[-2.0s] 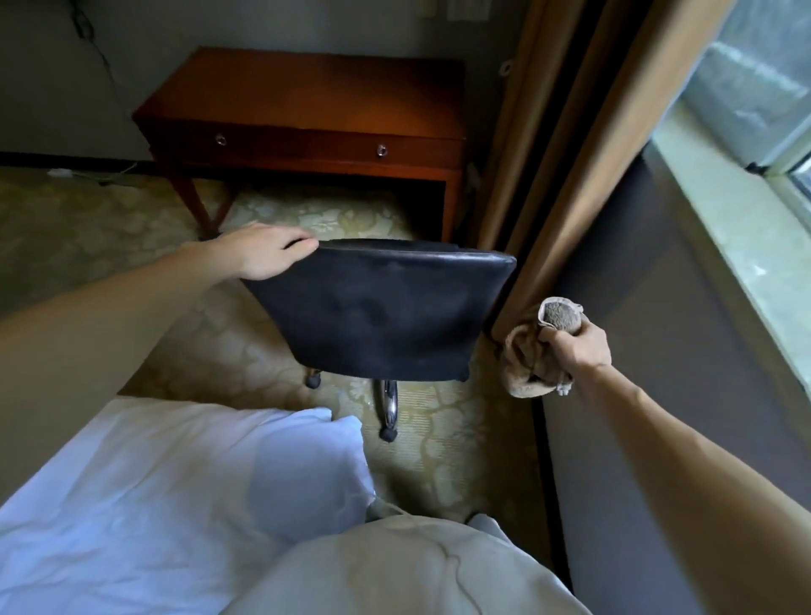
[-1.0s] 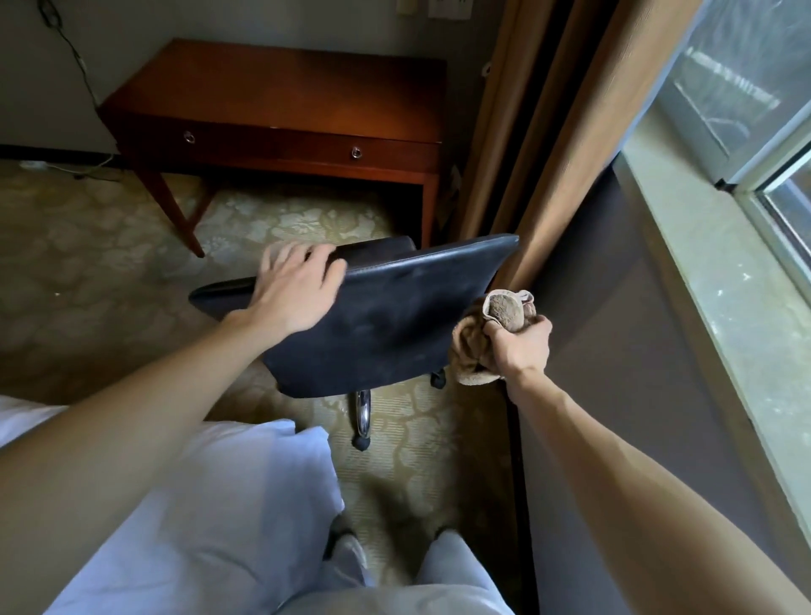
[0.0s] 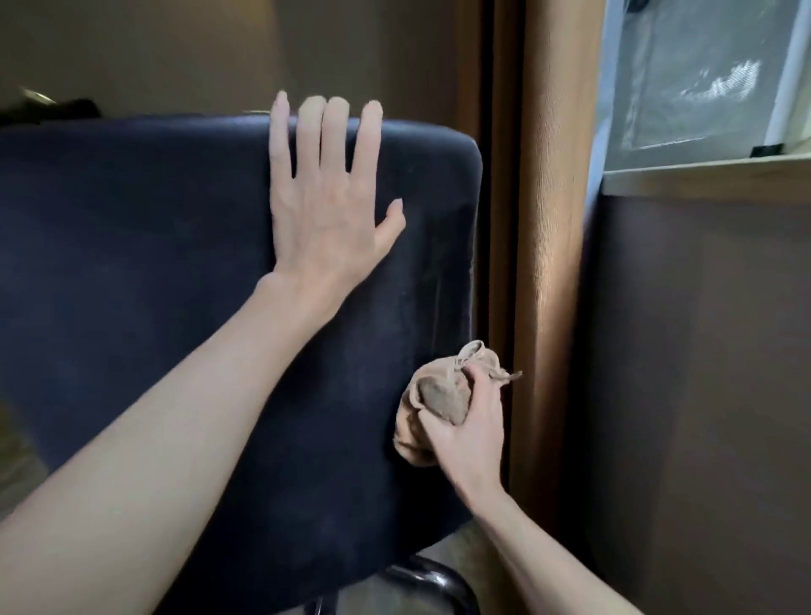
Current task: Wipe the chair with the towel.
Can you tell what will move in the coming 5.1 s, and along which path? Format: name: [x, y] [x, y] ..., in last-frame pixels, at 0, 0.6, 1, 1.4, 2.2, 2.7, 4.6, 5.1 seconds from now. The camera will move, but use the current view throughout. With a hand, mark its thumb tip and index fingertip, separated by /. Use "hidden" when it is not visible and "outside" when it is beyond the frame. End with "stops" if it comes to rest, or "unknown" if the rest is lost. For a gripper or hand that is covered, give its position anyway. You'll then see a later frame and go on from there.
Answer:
brown towel: [435, 403] [468, 263] [473, 402] [448, 230] [385, 231] [410, 284] [387, 356] [372, 322]
black swivel office chair: [260, 361] [305, 342] [295, 372] [299, 364] [278, 376] [267, 381] [242, 386] [234, 379]
left hand: [388, 191]/[356, 108] [376, 144]/[345, 115] [387, 135]/[361, 107] [363, 87]/[350, 137] [315, 92]/[313, 140] [319, 91]/[318, 131] [287, 91]/[308, 133] unknown
right hand: [419, 407]/[455, 363] [442, 283]/[477, 242] [450, 423]/[480, 364] [405, 274]/[437, 212] [363, 276]/[386, 196] [396, 330]/[407, 268] [383, 374]/[399, 369] unknown

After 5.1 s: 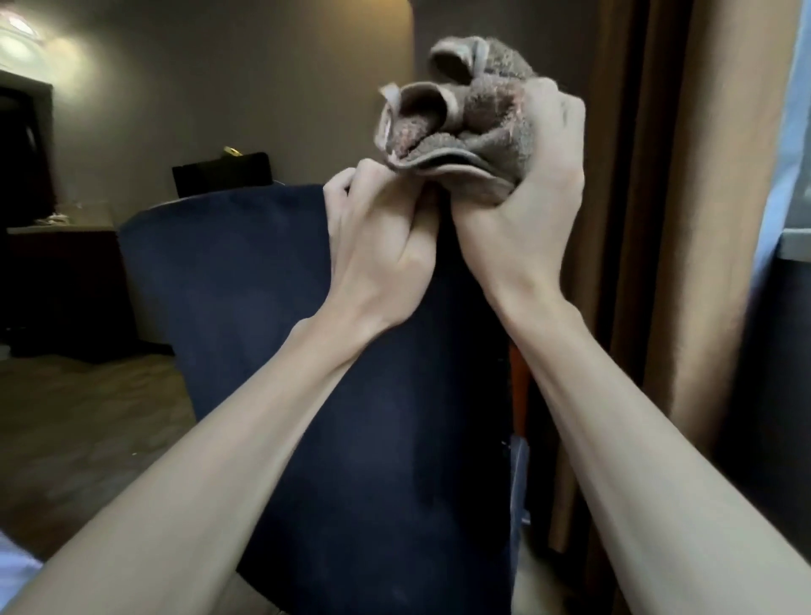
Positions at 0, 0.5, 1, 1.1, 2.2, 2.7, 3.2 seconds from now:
brown towel: [486, 382] [474, 340] [543, 451] [533, 335] hidden hidden hidden

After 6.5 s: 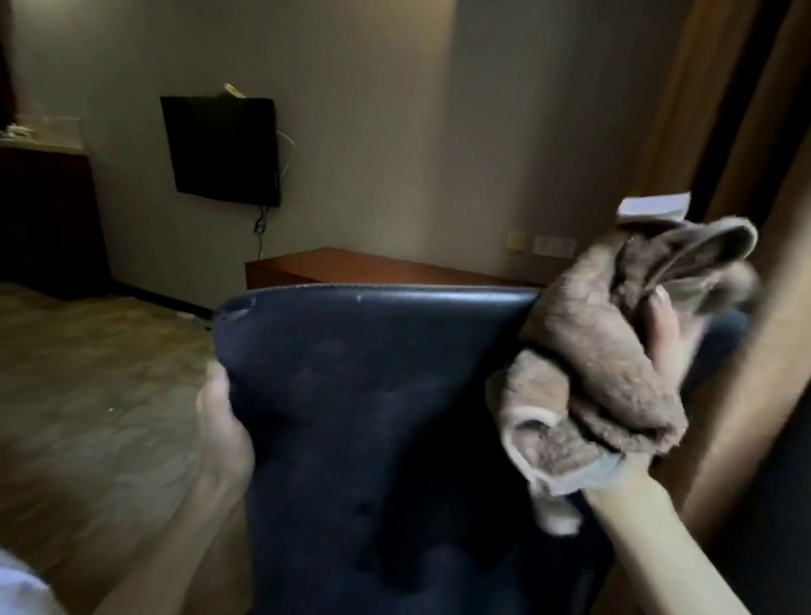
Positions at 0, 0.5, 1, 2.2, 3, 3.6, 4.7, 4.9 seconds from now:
brown towel: hidden hidden [317, 516] [349, 352] [302, 491] [272, 502] outside outside
black swivel office chair: hidden hidden [471, 493] [474, 515] [464, 483] [459, 453] [437, 466] [437, 462]

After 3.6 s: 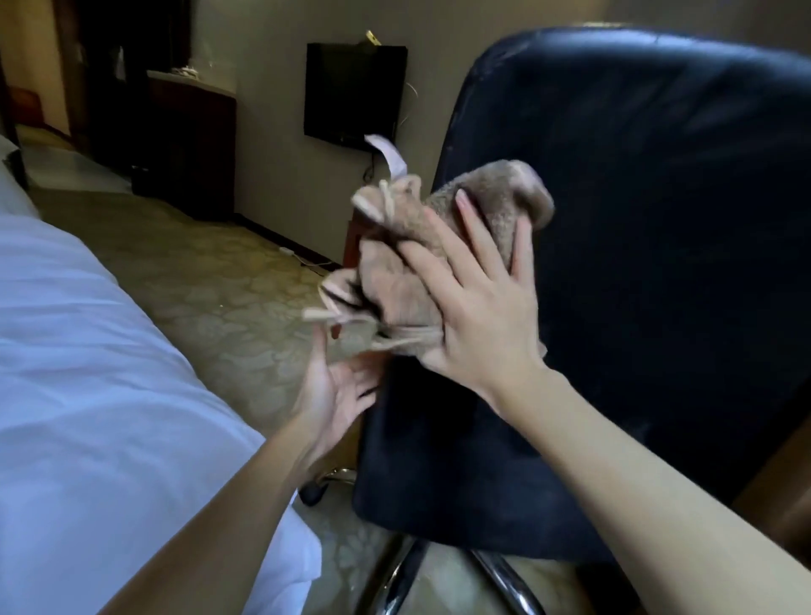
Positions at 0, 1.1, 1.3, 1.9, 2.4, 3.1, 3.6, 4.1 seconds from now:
brown towel: [424, 260] [372, 489] [409, 449] [388, 503] [486, 361] [503, 332] [503, 455] [459, 565]
black swivel office chair: [583, 311] [552, 326] [553, 323] [557, 341] [555, 350] [561, 338] [544, 321] [534, 333]
left hand: [325, 323]/[384, 341] [310, 352]/[376, 379] [314, 368]/[372, 392] [325, 403]/[362, 411] [361, 403]/[362, 398] [348, 404]/[356, 403] [343, 395]/[348, 397] [373, 412]/[334, 410]
right hand: [387, 311]/[412, 248] [388, 521]/[378, 492] [402, 478]/[398, 439] [403, 526]/[389, 515] [447, 424]/[471, 370] [460, 395]/[493, 328] [497, 467]/[496, 432] [463, 596]/[462, 574]

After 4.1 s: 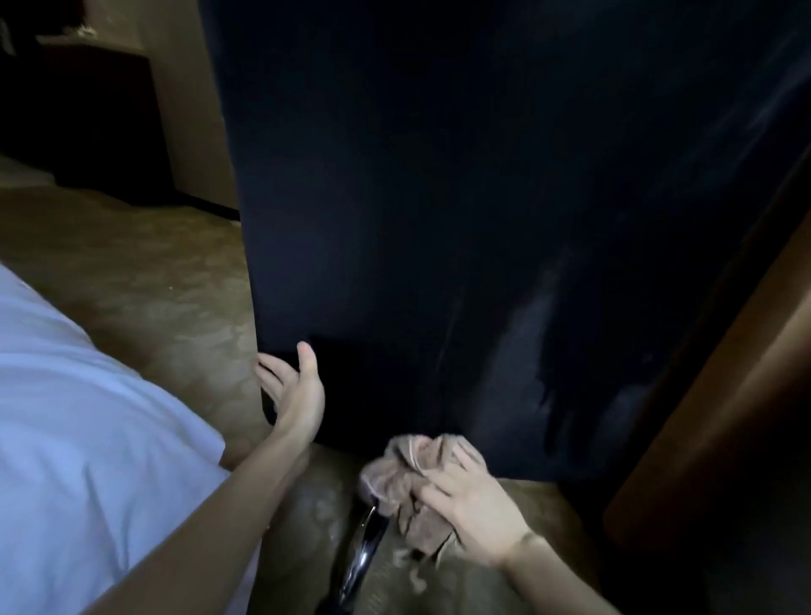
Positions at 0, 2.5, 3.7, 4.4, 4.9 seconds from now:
brown towel: [416, 488] [482, 473] [520, 467] [511, 535] [475, 482]
black swivel office chair: [469, 228] [446, 225] [436, 238] [451, 240] [454, 234]
left hand: [296, 343]/[257, 352] [323, 342]/[305, 362] [368, 331]/[331, 363] [365, 353]/[356, 381] [231, 312]/[286, 325]
right hand: [422, 517]/[420, 496] [477, 493]/[467, 476] [534, 492]/[529, 453] [513, 563]/[504, 511] unknown

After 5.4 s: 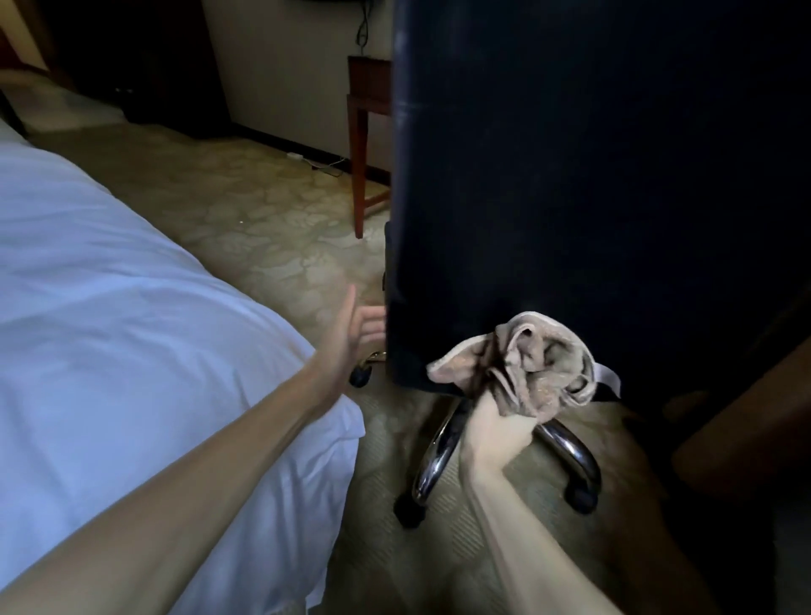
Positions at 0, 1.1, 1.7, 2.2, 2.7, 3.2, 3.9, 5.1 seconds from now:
brown towel: [530, 368] outside [791, 236] [627, 302] [571, 277] [570, 231] [576, 237] [536, 216]
black swivel office chair: [577, 197] [622, 266] [613, 260] [610, 228] [567, 227] [503, 277] [486, 266] [499, 266]
left hand: [353, 288]/[399, 321] [591, 357]/[557, 324] [580, 391]/[546, 331] [458, 285]/[443, 265] [430, 274]/[416, 255] [405, 239]/[388, 238] [459, 227]/[445, 222] [412, 215]/[409, 229]
right hand: [499, 378]/[522, 374] outside [782, 284]/outside [632, 324]/[650, 278] [564, 275]/[602, 241] [565, 232]/[593, 220] [585, 233]/[603, 229] [533, 210]/[544, 204]

